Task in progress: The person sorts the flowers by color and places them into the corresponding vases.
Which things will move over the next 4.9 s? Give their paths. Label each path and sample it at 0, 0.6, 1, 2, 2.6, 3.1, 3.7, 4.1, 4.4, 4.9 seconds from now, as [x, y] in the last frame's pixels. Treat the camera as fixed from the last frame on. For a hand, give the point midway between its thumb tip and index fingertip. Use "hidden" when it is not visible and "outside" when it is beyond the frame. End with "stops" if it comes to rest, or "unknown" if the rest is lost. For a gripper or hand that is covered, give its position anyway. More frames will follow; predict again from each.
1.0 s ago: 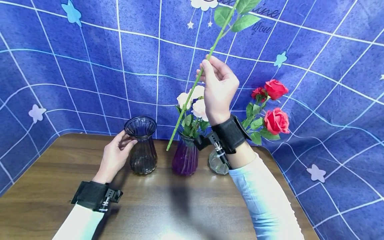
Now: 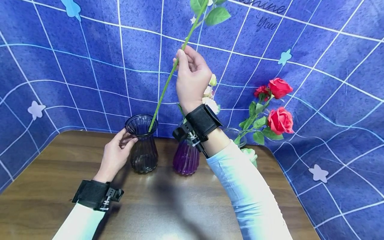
pale green rose: [187, 39] [177, 57] [171, 70] [163, 93] [162, 96] stops
right hand: [177, 48] [168, 67] [163, 79] [152, 107] [152, 111] [153, 115] [160, 122] [173, 128] [194, 135] [235, 150]

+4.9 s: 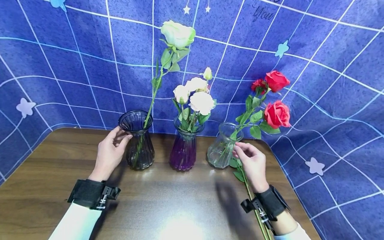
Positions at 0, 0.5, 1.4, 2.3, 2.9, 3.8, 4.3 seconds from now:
pale green rose: [250, 187] [250, 187] [252, 184] [271, 175] [299, 160] [311, 132] [288, 109]
right hand: [231, 146] [254, 166] [249, 185] [267, 174] [293, 157] [295, 130] [259, 112]

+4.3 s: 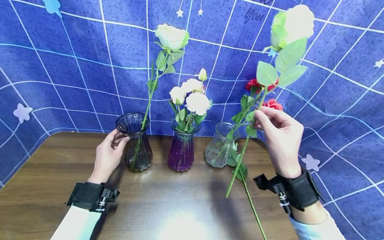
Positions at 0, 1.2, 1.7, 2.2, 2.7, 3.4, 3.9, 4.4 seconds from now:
pale green rose: [262, 101] [189, 42] [172, 24] [166, 32] [159, 42] [150, 67] [147, 82] [147, 98]
right hand: [252, 110] [179, 54] [163, 37] [158, 43] [151, 54] [142, 76] [140, 91] [140, 104]

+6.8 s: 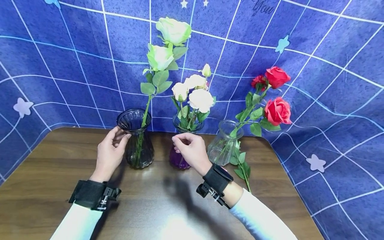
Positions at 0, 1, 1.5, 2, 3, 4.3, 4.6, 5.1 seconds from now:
pale green rose: [247, 182] [247, 182] [247, 182] [247, 182] [251, 181] [300, 161] [308, 144] [297, 125]
right hand: [169, 139] [236, 148] [253, 165] [251, 180] [247, 188] [287, 162] [292, 153] [281, 141]

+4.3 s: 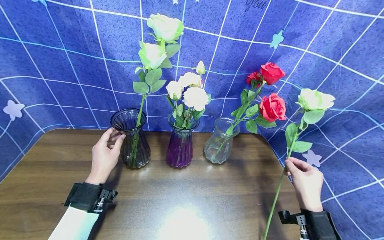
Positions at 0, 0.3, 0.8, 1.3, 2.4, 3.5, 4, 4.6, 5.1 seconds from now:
pale green rose: [287, 161] [297, 143] [288, 123] [253, 103] [178, 32] [149, 28] [150, 49] [144, 82] [144, 99]
right hand: [282, 159] [287, 149] [275, 138] [242, 120] [169, 52] [142, 45] [143, 65] [137, 94] [136, 108]

